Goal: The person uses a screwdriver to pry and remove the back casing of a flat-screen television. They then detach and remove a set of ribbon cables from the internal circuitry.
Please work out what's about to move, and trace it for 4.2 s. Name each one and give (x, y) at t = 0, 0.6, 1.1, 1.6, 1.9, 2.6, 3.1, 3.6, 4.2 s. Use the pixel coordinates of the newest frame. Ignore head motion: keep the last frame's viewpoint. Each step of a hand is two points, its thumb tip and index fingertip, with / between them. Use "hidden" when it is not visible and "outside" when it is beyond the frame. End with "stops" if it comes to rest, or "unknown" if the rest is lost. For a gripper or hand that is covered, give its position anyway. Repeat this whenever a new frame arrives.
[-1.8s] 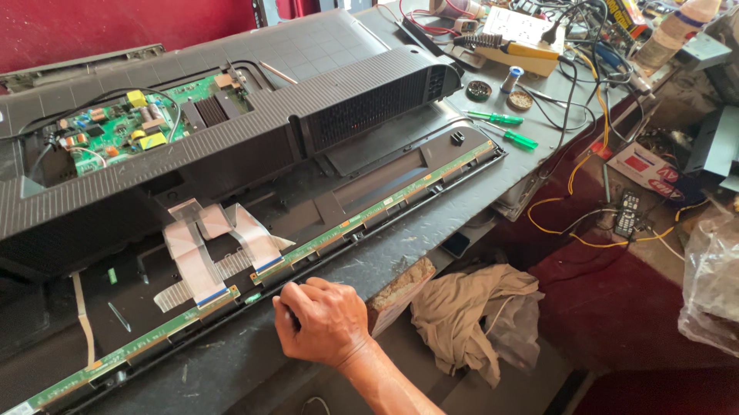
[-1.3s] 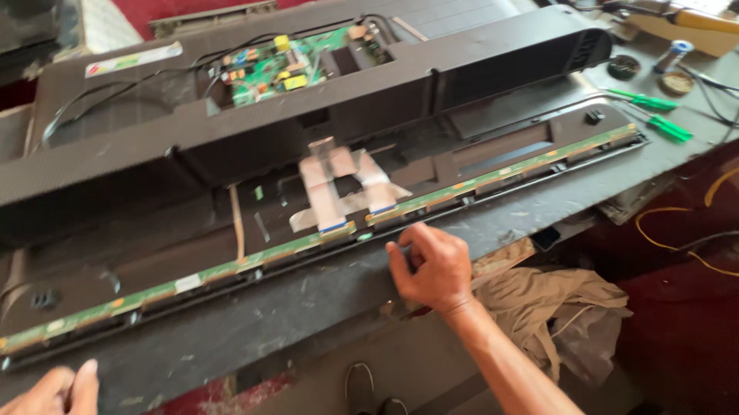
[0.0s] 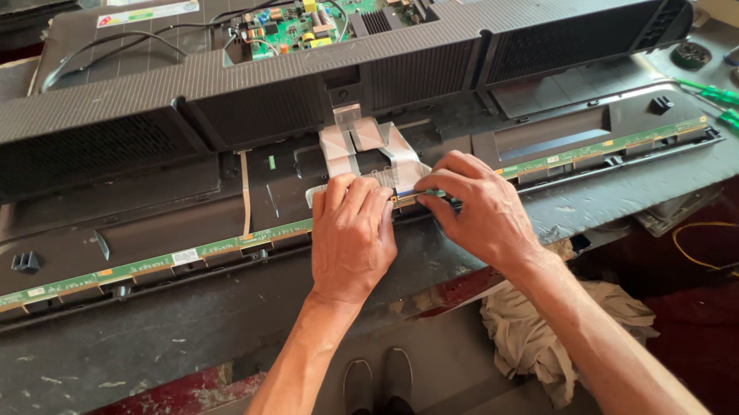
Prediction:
left hand: (393, 207)/(391, 192) (395, 205)/(392, 197) (397, 202)/(392, 194) (393, 194)/(388, 191) (382, 202)/(378, 177) (328, 208)/(328, 184) (317, 217)/(315, 197) stops
right hand: (423, 198)/(424, 185) (420, 193)/(423, 187) (428, 193)/(422, 186) (424, 197)/(419, 188) (448, 169)/(451, 157) (434, 176)/(435, 168) (359, 210)/(359, 205) (354, 210)/(356, 203) (365, 213)/(357, 205)

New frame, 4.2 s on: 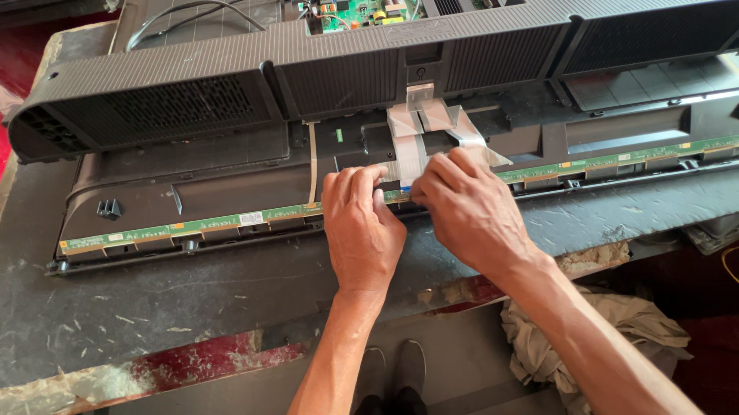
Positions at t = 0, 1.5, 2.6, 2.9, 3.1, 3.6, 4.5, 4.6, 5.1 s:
white ribbon cables with blue ends, taped together: (433, 138) (432, 138) (435, 138) (434, 141) (436, 140) (438, 141) (439, 127) (440, 118) (441, 115)
left hand: (379, 194)/(384, 171) (407, 174)/(389, 138) (423, 152)/(420, 145) (421, 172)/(410, 144) (416, 175)/(408, 148) (405, 184)/(413, 158) (424, 148)/(416, 136) (427, 137)/(415, 125) (418, 126)/(394, 121)
right hand: (430, 196)/(424, 187) (446, 160)/(450, 151) (484, 158)/(493, 133) (474, 155)/(491, 134) (475, 153)/(502, 119) (480, 143)/(483, 135) (488, 146)/(483, 121) (485, 133)/(486, 107) (474, 116)/(489, 92)

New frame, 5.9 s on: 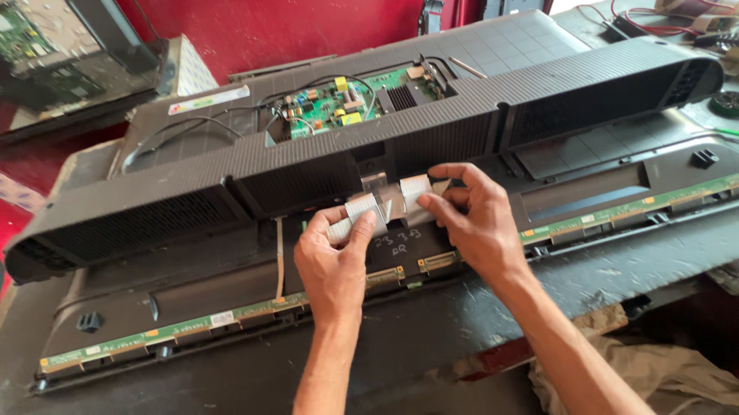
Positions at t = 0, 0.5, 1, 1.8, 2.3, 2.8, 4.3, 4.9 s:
white ribbon cables with blue ends, taped together: (388, 205) (379, 218) (383, 221) (369, 222) (372, 219) (392, 211) (383, 214) (380, 214)
left hand: (369, 212)/(360, 211) (362, 253)/(355, 236) (371, 255)/(372, 238) (379, 258)/(373, 244) (384, 253)/(385, 250) (390, 264)/(379, 249) (357, 240)/(352, 232) (362, 240)/(350, 233)
right hand: (422, 199)/(431, 175) (434, 231)/(431, 222) (448, 229)/(436, 224) unknown

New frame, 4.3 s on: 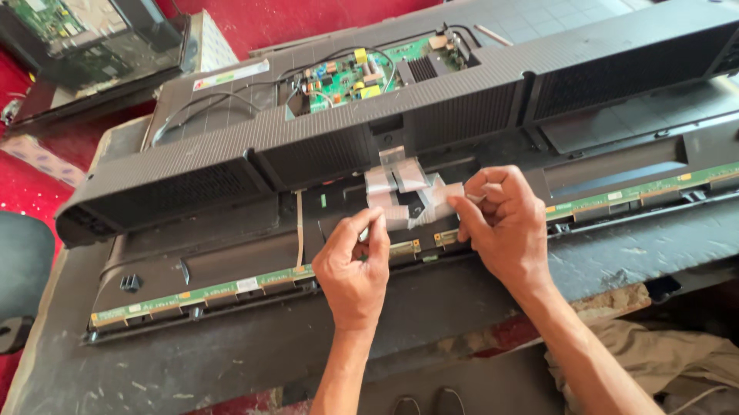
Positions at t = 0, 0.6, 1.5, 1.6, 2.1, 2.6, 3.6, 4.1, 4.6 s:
white ribbon cables with blue ends, taped together: (406, 194) (403, 194) (408, 194) (410, 197) (404, 203) (411, 201) (411, 199) (411, 205) (413, 223)
left hand: (379, 219)/(375, 211) (385, 219)/(373, 212) (384, 236)/(379, 219) (385, 240)/(381, 220) (399, 245)/(397, 226) (411, 245)/(404, 218) (435, 240)/(404, 199) (410, 236)/(393, 212) (359, 226)/(347, 206)
right hand: (452, 198)/(471, 186) (450, 197)/(468, 187) (466, 207)/(465, 188) (463, 206)/(461, 184) (452, 217)/(455, 154) (458, 215)/(463, 161) (461, 213)/(475, 164) (462, 234)/(470, 188) (473, 269)/(456, 225)

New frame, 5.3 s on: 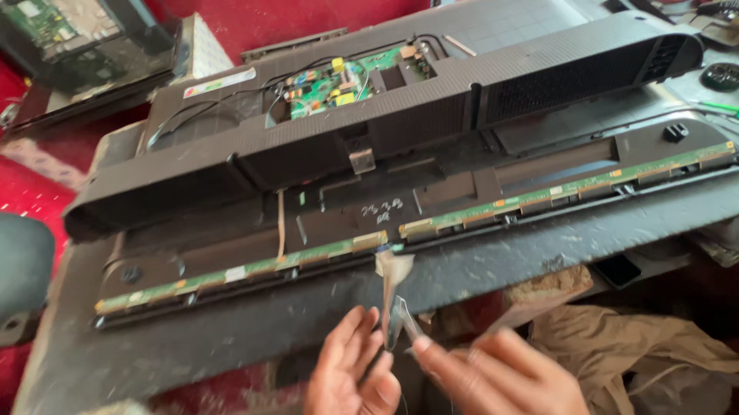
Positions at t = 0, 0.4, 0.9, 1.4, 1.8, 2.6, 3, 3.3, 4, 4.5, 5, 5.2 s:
white ribbon cables with blue ends, taped together: (395, 300) outside outside outside outside outside outside outside outside outside outside outside
left hand: (386, 358)/(360, 306) outside outside outside outside outside outside unknown
right hand: (470, 379)/(438, 342) outside outside outside unknown

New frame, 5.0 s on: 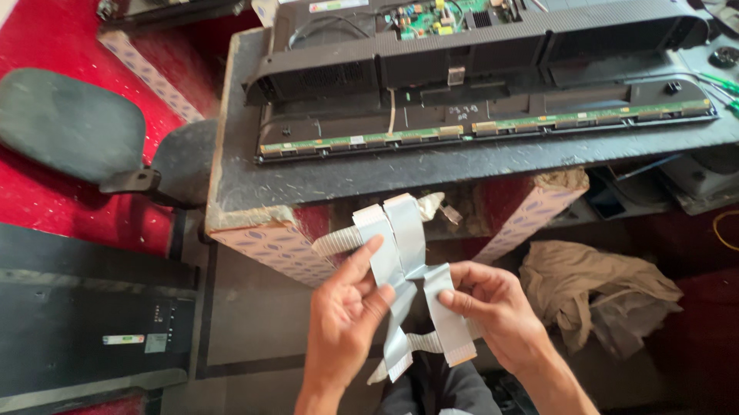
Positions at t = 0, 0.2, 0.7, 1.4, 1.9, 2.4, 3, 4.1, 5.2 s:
white ribbon cables with blue ends, taped together: (410, 281) (413, 290) (418, 295) (400, 257) (423, 261) (445, 275) (448, 272) (434, 265) (494, 268)
left hand: (385, 292)/(380, 245) (376, 277)/(383, 245) (396, 306)/(395, 263) (390, 276)/(397, 282) (406, 280)/(416, 296) (421, 277)/(425, 269) (432, 275)/(433, 260) (422, 269)/(431, 228) (450, 278)/(453, 250)
right hand: (443, 295)/(433, 281) (449, 285)/(437, 274) (455, 277)/(439, 269) (497, 255)/(457, 265) (453, 300)/(452, 269) (465, 275)/(461, 269) (467, 274)/(463, 266) (492, 310)/(490, 283) (512, 262)/(507, 255)

